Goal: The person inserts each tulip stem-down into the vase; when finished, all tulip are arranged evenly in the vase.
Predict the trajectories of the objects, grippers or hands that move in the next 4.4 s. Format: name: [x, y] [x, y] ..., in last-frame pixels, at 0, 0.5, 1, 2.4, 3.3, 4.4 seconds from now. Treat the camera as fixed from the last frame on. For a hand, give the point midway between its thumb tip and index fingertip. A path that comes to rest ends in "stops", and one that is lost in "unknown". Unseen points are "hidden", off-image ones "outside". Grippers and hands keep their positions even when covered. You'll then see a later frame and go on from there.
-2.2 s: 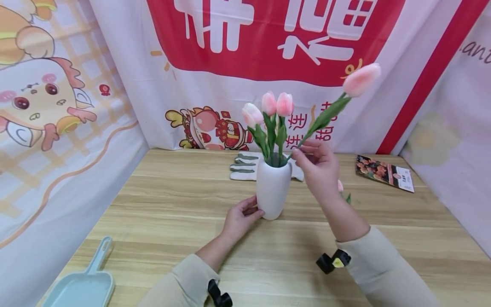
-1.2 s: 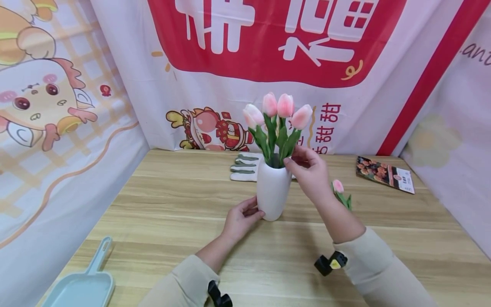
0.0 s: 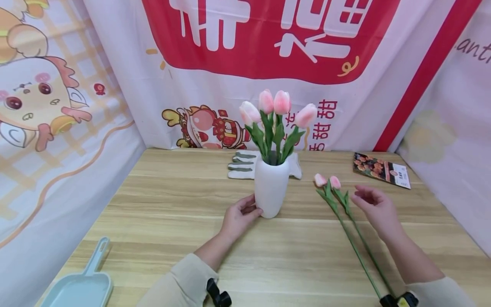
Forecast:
pink tulip with green stem: [354, 223] [354, 223] [354, 223] [357, 213] [372, 185] [388, 154]
right hand: [348, 190] [352, 216] [351, 226] [353, 210] [363, 184] [354, 151]

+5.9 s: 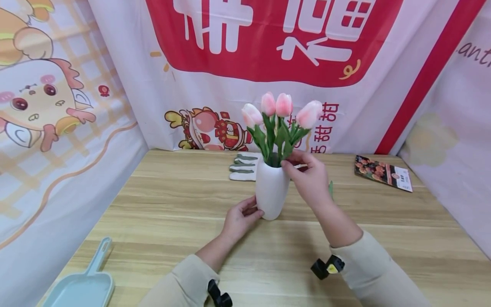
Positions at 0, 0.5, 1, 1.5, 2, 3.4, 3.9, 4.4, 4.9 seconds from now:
pink tulip with green stem: [342, 224] [342, 224] [342, 224] [342, 224] [342, 224] [344, 224] [340, 208] [344, 186] [355, 170]
right hand: [281, 157] [292, 159] [323, 180] [338, 205] [340, 221] [337, 221] [333, 203] [334, 188] [344, 170]

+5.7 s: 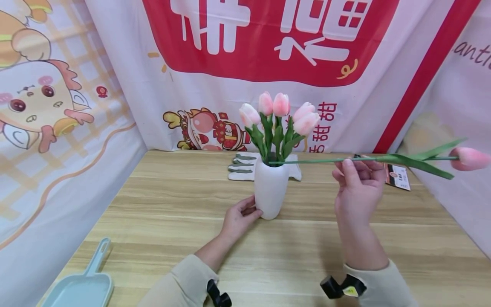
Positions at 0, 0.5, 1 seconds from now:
pink tulip with green stem: [376, 159] [361, 153] hidden
right hand: [349, 156] [320, 158] unknown

